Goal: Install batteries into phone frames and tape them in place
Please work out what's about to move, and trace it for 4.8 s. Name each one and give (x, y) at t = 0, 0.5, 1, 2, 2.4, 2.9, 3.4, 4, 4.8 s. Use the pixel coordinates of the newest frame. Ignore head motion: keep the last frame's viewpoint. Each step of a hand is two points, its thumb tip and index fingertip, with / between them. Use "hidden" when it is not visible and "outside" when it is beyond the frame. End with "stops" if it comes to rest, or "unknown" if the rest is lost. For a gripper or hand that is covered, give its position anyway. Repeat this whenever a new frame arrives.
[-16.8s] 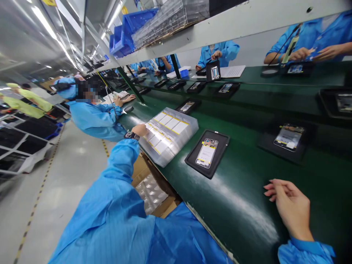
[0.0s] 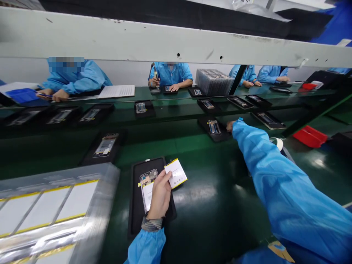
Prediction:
white battery with yellow edges: (175, 174) (179, 176) (179, 176) (187, 181) (190, 181) (192, 182) (194, 191) (194, 191) (196, 197)
open phone frame: (213, 127) (209, 130) (216, 131) (194, 175) (196, 171) (197, 174) (199, 181) (199, 182) (199, 187)
left hand: (173, 171)/(173, 168) (177, 174)/(176, 169) (176, 174)/(176, 169) (187, 178)/(180, 175) (188, 178)/(184, 171) (191, 178)/(187, 182) (192, 180)/(190, 185) (192, 180)/(189, 185) (194, 182)/(191, 191)

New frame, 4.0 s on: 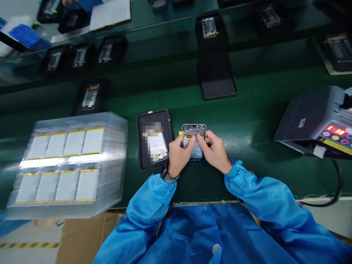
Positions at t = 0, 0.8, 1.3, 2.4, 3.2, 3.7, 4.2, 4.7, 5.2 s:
white battery with yellow edges: (194, 148) (195, 153) (195, 151) (191, 152) (191, 151) (190, 150) (202, 145) (198, 141) (199, 142)
open phone frame: (194, 144) (194, 148) (195, 146) (198, 151) (198, 150) (198, 149) (211, 146) (199, 141) (198, 145)
small strip of white tape: (320, 152) (320, 152) (320, 152) (320, 152) (320, 152) (320, 152) (317, 151) (317, 153) (211, 156)
right hand: (198, 137)/(200, 143) (197, 140)/(204, 146) (198, 139)/(207, 147) (234, 146)/(229, 147) (330, 159)/(323, 161) (331, 152)/(322, 156) (320, 151)/(320, 156) (322, 162)/(321, 158) (209, 158)/(213, 159)

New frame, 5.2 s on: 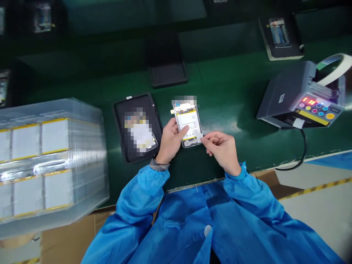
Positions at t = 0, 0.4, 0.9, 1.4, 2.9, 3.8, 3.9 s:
white battery with yellow edges: (189, 125) (187, 126) (187, 125) (187, 125) (193, 120) (141, 57) (139, 55)
open phone frame: (188, 123) (186, 123) (186, 123) (186, 123) (193, 118) (141, 55) (140, 53)
small strip of white tape: (202, 138) (195, 138) (195, 138) (193, 138) hidden hidden hidden
right hand: (200, 140)/(204, 142) (196, 137)/(200, 140) (196, 136)/(200, 139) (194, 137)/(202, 138) (185, 133)/(185, 131) (197, 118)/(196, 122) (197, 118)/(196, 122)

